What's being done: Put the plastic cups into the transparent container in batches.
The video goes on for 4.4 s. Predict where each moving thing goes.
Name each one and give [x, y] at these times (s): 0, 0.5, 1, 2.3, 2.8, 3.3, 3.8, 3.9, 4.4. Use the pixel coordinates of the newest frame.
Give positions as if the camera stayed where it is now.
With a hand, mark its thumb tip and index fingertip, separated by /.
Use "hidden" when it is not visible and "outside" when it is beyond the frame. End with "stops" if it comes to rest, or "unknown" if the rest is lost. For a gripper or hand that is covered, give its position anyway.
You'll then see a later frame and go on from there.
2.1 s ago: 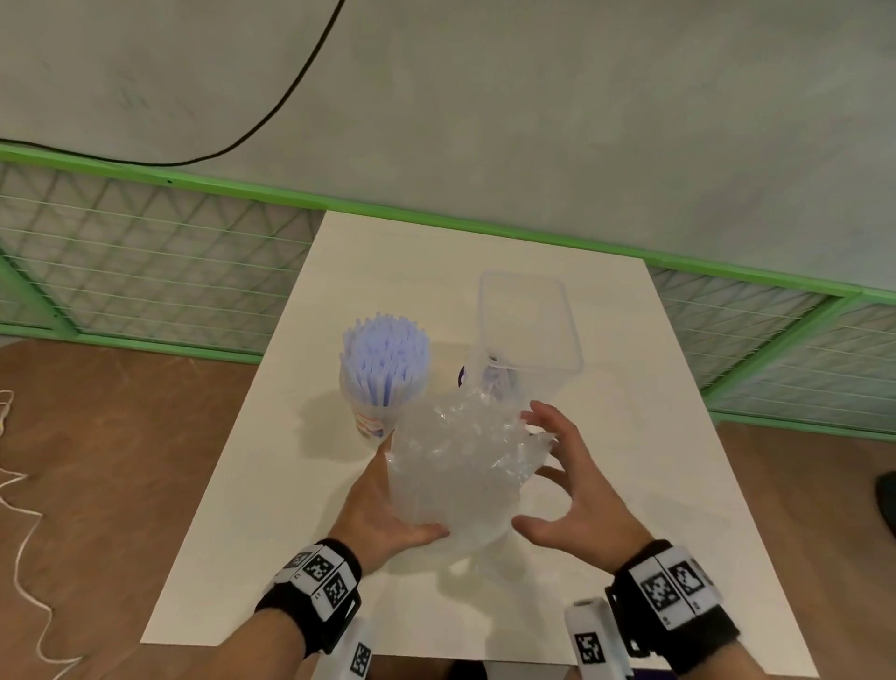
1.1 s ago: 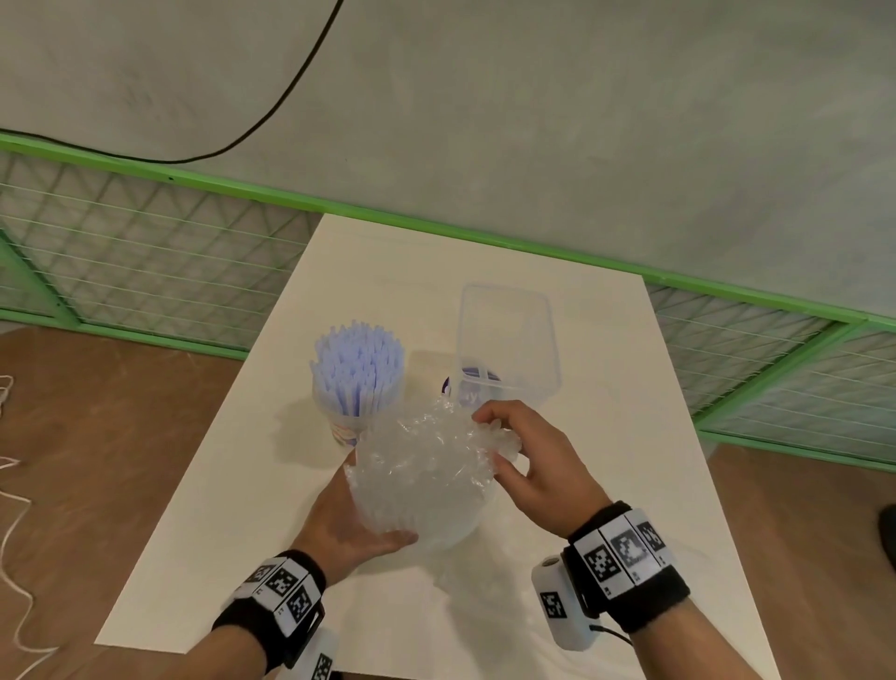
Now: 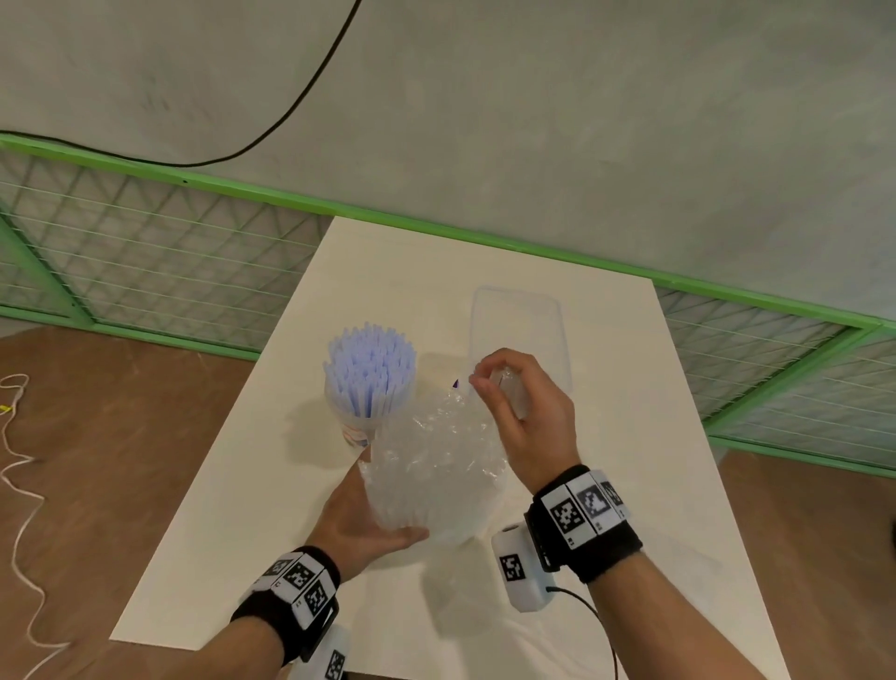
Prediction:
bunch of clear plastic straws: [490, 428] [539, 373] [577, 267] hidden hidden hidden hidden hidden hidden
bunch of clear plastic straws: hidden hidden hidden hidden [480, 446] [483, 432] [546, 364] [589, 322] [547, 326]
right hand: [480, 379]/[483, 365] [549, 298]/[565, 272] [602, 182]/[618, 162] [474, 430]/[468, 403] [480, 420]/[460, 405] [472, 385]/[468, 379] [579, 268]/[591, 260] [645, 215]/[664, 210] [570, 222]/[574, 214]

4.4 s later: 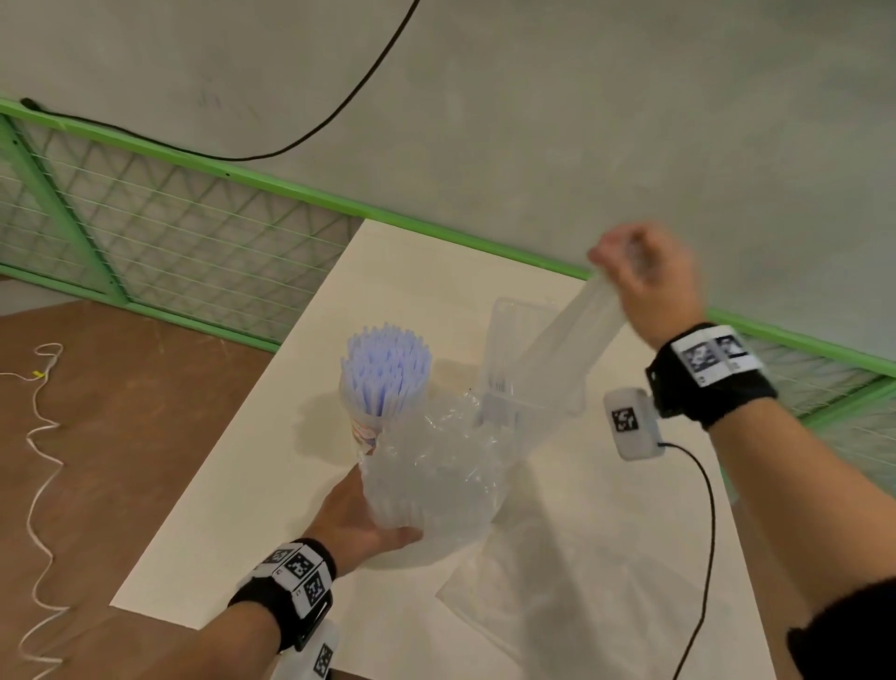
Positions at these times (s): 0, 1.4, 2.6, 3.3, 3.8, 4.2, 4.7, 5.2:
right hand: [600, 242]/[605, 235] [482, 347]/[476, 301] [509, 306]/[509, 300] [508, 318]/[521, 319] [535, 429]/[497, 385] [488, 483]/[483, 430] [486, 470]/[473, 441] [474, 439]/[470, 423]

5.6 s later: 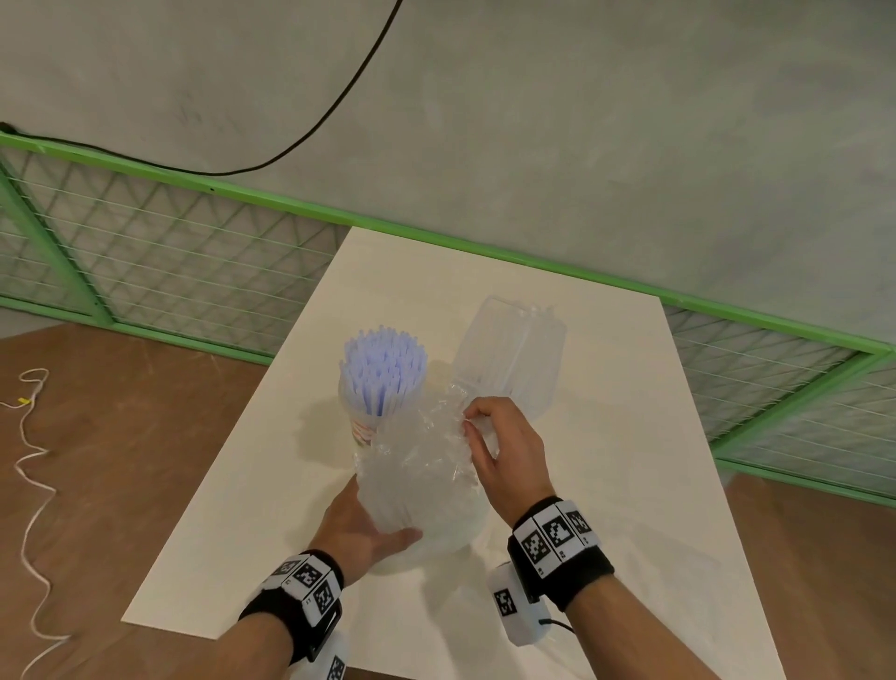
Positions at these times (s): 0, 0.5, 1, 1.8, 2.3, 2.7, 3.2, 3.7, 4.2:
bunch of clear plastic straws: [476, 457] [486, 444] [514, 393] [538, 356] hidden hidden hidden hidden hidden
right hand: [467, 422]/[465, 413] [482, 400]/[478, 383] [528, 324]/[540, 309] [554, 279]/[560, 270] [493, 354]/[503, 288] [504, 317]/[511, 272] [563, 388]/[555, 356] [414, 546]/[480, 417] [458, 493]/[480, 404]

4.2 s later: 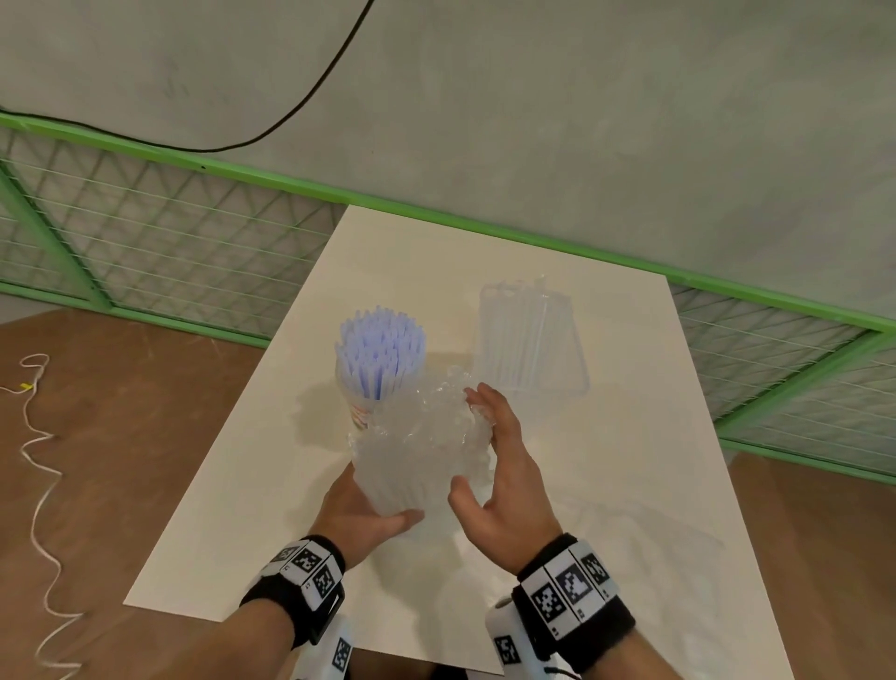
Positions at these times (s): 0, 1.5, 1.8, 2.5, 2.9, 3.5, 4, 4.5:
bunch of clear plastic straws: hidden [483, 424] [487, 430] [546, 382] [640, 264] hidden hidden hidden
right hand: [458, 477]/[480, 387] [486, 396]/[490, 362] [496, 387]/[494, 372] [589, 299]/[613, 270] [701, 165]/[725, 150] [511, 342]/[513, 273] [498, 327]/[503, 270] [501, 309]/[496, 273]

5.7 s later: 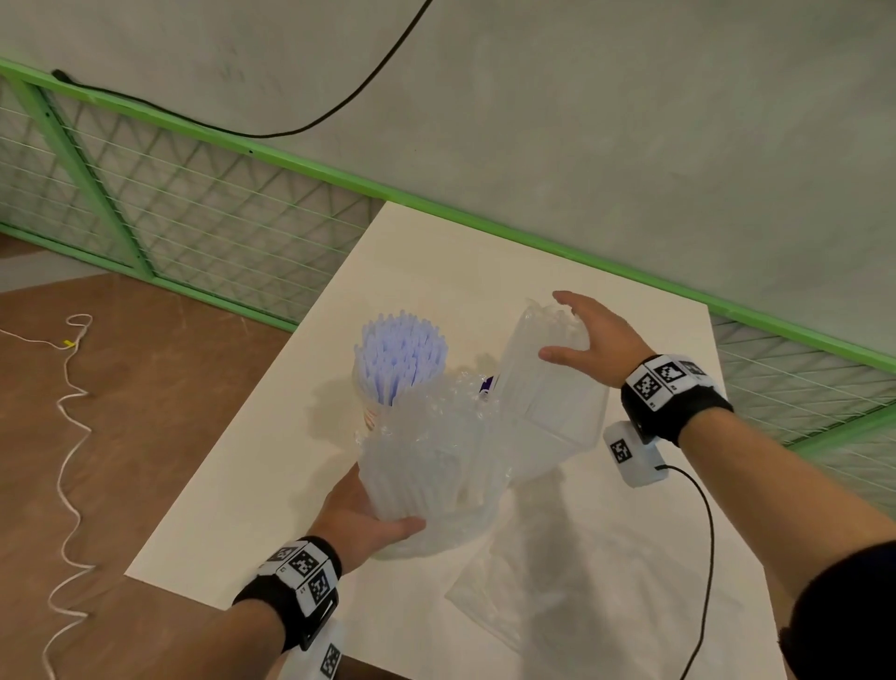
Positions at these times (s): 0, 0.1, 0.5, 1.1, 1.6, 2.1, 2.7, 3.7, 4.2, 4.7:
bunch of clear plastic straws: hidden hidden hidden hidden hidden [473, 460] [475, 466] [477, 456] [532, 434] [617, 345]
right hand: [541, 353]/[555, 294] [537, 350]/[549, 302] [570, 343]/[549, 299] [471, 452]/[481, 388] [460, 452]/[462, 421] [453, 456]/[451, 418] [468, 439]/[468, 427] [482, 424]/[481, 405] [571, 365]/[577, 341] [696, 246]/[709, 218]

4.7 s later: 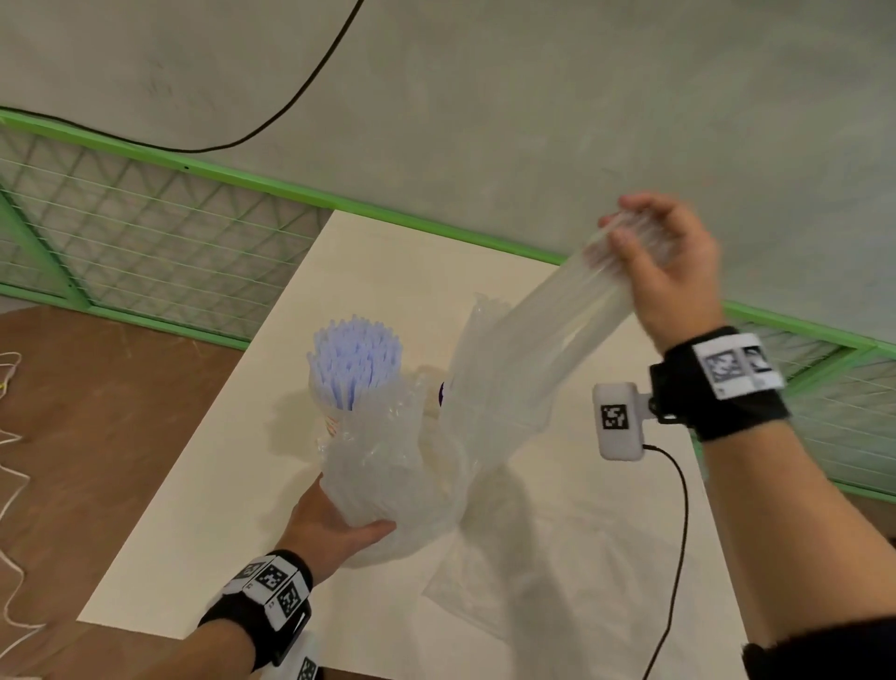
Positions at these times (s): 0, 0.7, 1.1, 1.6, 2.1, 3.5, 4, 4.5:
bunch of clear plastic straws: hidden hidden hidden hidden hidden [424, 451] [445, 430] [604, 285]
right hand: [617, 232]/[625, 205] [497, 379]/[489, 315] [476, 353]/[483, 294] [468, 331]/[469, 280] [405, 426]/[388, 369] [410, 413]/[407, 378] [436, 367]/[446, 344] [659, 173]/[699, 165]

